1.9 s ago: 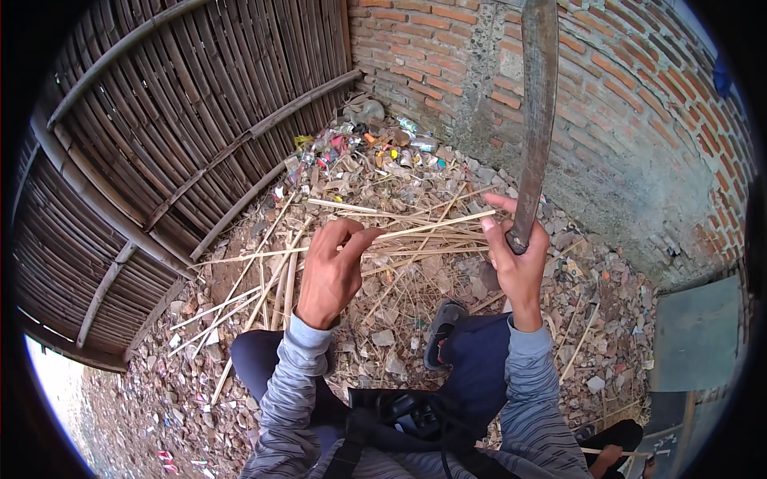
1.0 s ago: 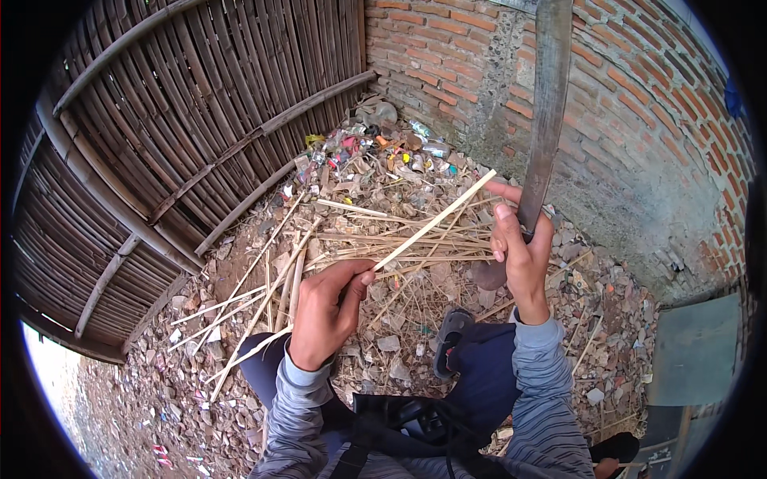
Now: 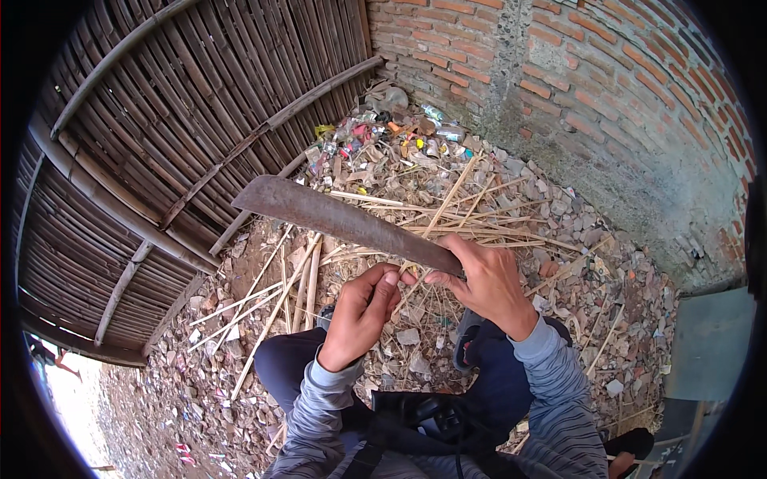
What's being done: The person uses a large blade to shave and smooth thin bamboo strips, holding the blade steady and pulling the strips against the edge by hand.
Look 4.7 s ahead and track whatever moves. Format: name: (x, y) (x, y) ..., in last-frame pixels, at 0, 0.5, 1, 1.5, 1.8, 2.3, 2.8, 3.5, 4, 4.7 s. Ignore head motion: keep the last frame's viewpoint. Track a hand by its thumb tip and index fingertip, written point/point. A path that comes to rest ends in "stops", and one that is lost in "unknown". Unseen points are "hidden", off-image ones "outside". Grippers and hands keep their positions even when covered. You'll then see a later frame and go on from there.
large machete: (366, 229) (362, 242) (363, 248) (368, 236) (368, 229) (370, 241) (430, 160) (378, 227) (504, 183) (410, 191)
thin bamboo strip: (393, 281) (397, 280) (395, 280) (389, 280) (395, 274) (394, 279) (390, 284) (400, 279) (387, 297) (389, 283)
left hand: (395, 275)/(411, 283) (398, 279)/(406, 289) (399, 278)/(407, 292) (398, 269)/(405, 284) (400, 269)/(405, 282) (396, 272)/(400, 286) (399, 278)/(402, 281) (408, 279)/(412, 284) (398, 291)/(404, 297) (408, 269)/(413, 271)
right hand: (424, 279)/(448, 249) (420, 285)/(439, 261) (419, 279)/(436, 255) (420, 264)/(440, 242) (420, 271)/(439, 252) (424, 260)/(442, 241) (463, 222)/(466, 226) (427, 266)/(446, 248) (501, 191)/(493, 206) (451, 249)/(469, 222)

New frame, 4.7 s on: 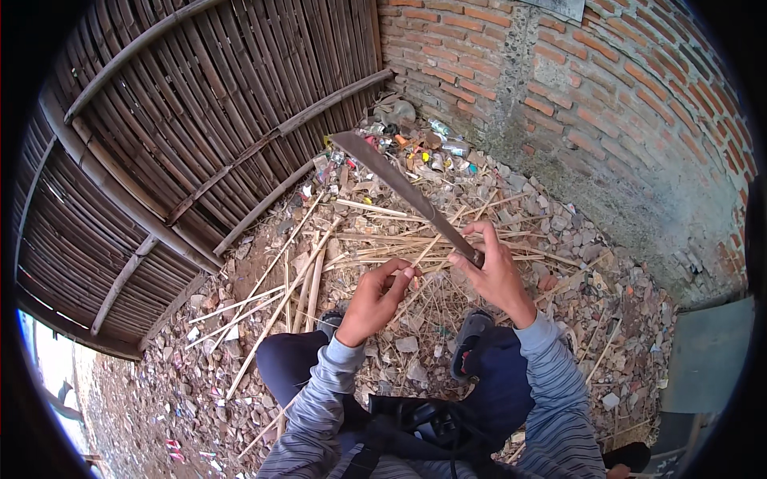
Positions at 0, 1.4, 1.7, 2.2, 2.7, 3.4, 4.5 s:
large machete: (416, 199) (385, 240) (374, 243) (373, 246) (437, 181) (518, 154) (442, 158)
thin bamboo strip: (393, 284) (391, 276) (389, 282) (388, 284) (381, 291) (393, 303) (390, 291)
left hand: (411, 271)/(416, 274) (399, 270)/(406, 276) (399, 272)/(405, 283) (399, 270)/(404, 283) (396, 279)/(400, 295) (413, 290)/(405, 308) (407, 278)/(411, 292)
right hand: (453, 254)/(470, 229) (431, 283)/(448, 261) (421, 288)/(436, 273) (421, 282)/(436, 263) (463, 230)/(474, 236) (471, 234)/(476, 230) (475, 251)/(476, 256)

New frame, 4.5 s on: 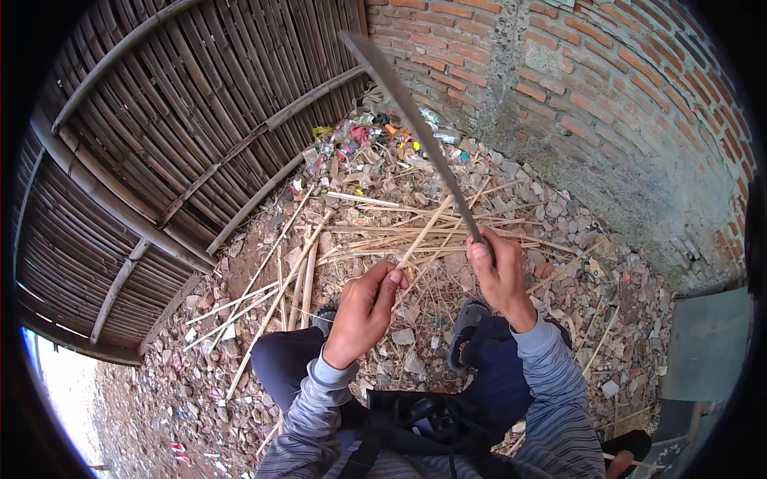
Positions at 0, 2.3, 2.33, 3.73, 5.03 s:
large machete: (431, 147) (454, 195) (454, 192) (367, 231) (443, 145)
thin bamboo strip: (381, 287) (308, 137) (300, 136) (474, 127) (474, 147)
left hand: (398, 274)/(402, 287) (411, 253)/(415, 250) (407, 251)/(412, 248) (399, 259)/(398, 261) (394, 266)/(397, 263)
right hand: (468, 244)/(470, 248) (431, 252)/(425, 263) (437, 249)/(427, 262) (427, 272)/(448, 249) (472, 211)/(487, 205)

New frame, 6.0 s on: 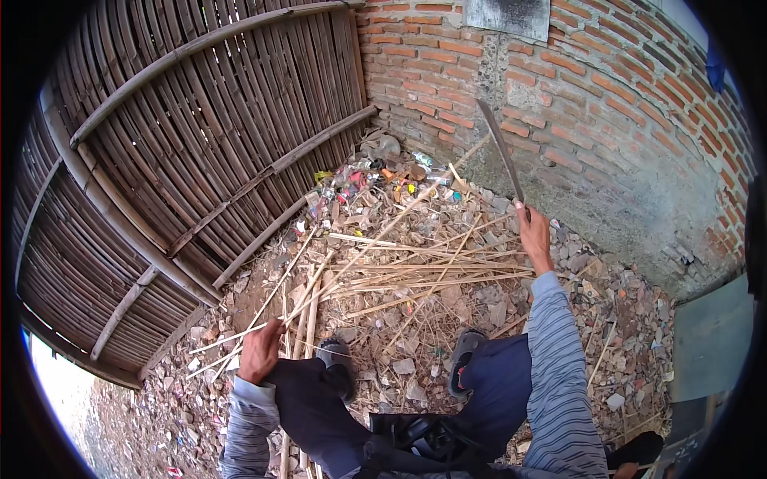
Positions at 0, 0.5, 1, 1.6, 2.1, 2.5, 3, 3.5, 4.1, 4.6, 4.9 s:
large machete: (506, 159) (502, 234) (503, 176) (460, 177) (487, 173) (389, 218) (355, 271) (360, 261) (435, 172) (391, 207) (378, 201)
thin bamboo strip: (386, 230) (347, 159) (428, 157) (446, 181) (472, 179) (420, 164) (431, 164) (444, 161) (437, 195) (390, 273) (376, 287)
left hand: (280, 330)/(281, 326) (310, 256)/(323, 260) (387, 283)/(396, 286) (410, 300)/(418, 294) (406, 306)/(414, 307) (394, 290)/(406, 295) (389, 292)/(395, 302) (389, 285)/(394, 296) (386, 293)/(391, 306) (369, 289)/(365, 295) (376, 283)/(363, 286)
right hand: (515, 204)/(521, 212) (514, 256)/(528, 253) (473, 218)/(465, 218) (426, 241)/(427, 242) (448, 227)/(447, 231) (428, 274)/(441, 268) (405, 302)/(421, 280) (411, 286)/(430, 267) (454, 223)/(465, 229) (415, 278)/(413, 268) (399, 284)/(401, 280)

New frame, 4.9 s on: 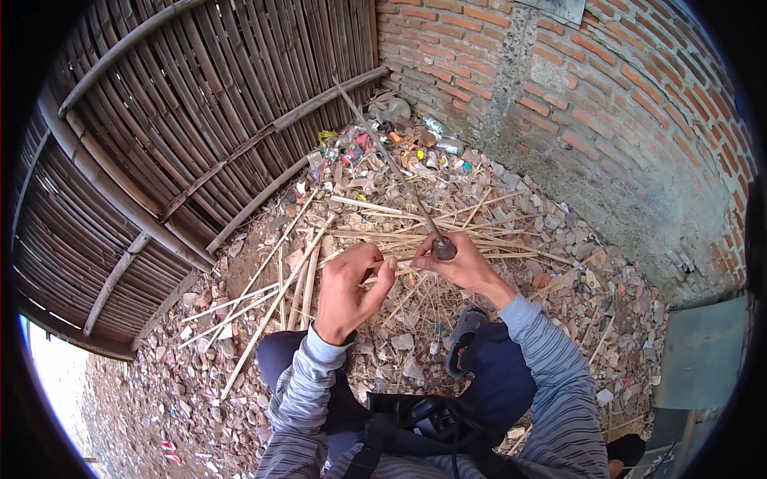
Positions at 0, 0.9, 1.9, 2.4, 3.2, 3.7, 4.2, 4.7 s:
large machete: (395, 168) (481, 123) (470, 174) (535, 157) (444, 160) (433, 170) (558, 154) (423, 187)
thin bamboo strip: (389, 266) (396, 227) (404, 287) (395, 295) (406, 289) (381, 297) (391, 313) (404, 295)
left hand: (393, 263)/(376, 266) (402, 227)/(407, 226) (412, 282)/(413, 287) (416, 288)/(414, 276) (420, 282)/(421, 284) (394, 288)/(396, 292) (404, 303)/(413, 315) (414, 284)/(418, 291)
right hand: (414, 263)/(415, 258) (497, 219)/(487, 221) (485, 216)/(484, 226) (494, 226)/(492, 226) (482, 252)/(470, 256) (466, 234)/(469, 239) (497, 226)/(487, 217) (476, 266)/(480, 254)

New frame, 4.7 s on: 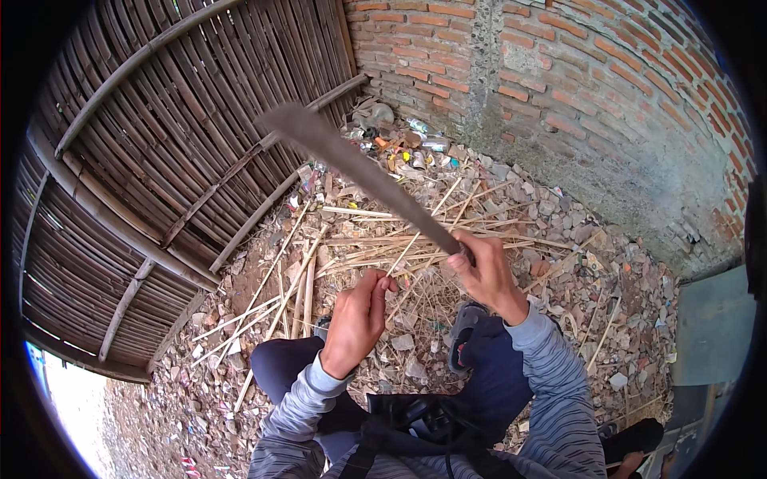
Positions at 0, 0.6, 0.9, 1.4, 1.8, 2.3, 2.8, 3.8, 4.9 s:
large machete: (383, 188) (339, 262) (341, 264) (342, 262) (348, 257) (508, 122) (507, 136) (502, 148) (443, 145)
thin bamboo strip: (374, 293) (374, 290) (375, 289) (374, 288) (372, 291) (322, 332) (336, 264) (326, 266) (342, 280)
left hand: (382, 283)/(388, 289) (379, 293)/(380, 285) (379, 292)/(379, 281) (381, 291)/(380, 282) (370, 293)/(375, 294) (327, 331)/(328, 329) (350, 266)/(350, 261) (349, 266)/(349, 261) (366, 267)/(368, 270)
right hand: (441, 260)/(451, 248) (400, 298)/(420, 266) (402, 296)/(424, 264) (404, 291)/(430, 264) (409, 285)/(437, 259) (513, 178)/(510, 195) (472, 213)/(460, 216) (462, 231)/(461, 237) (456, 235)/(460, 237)

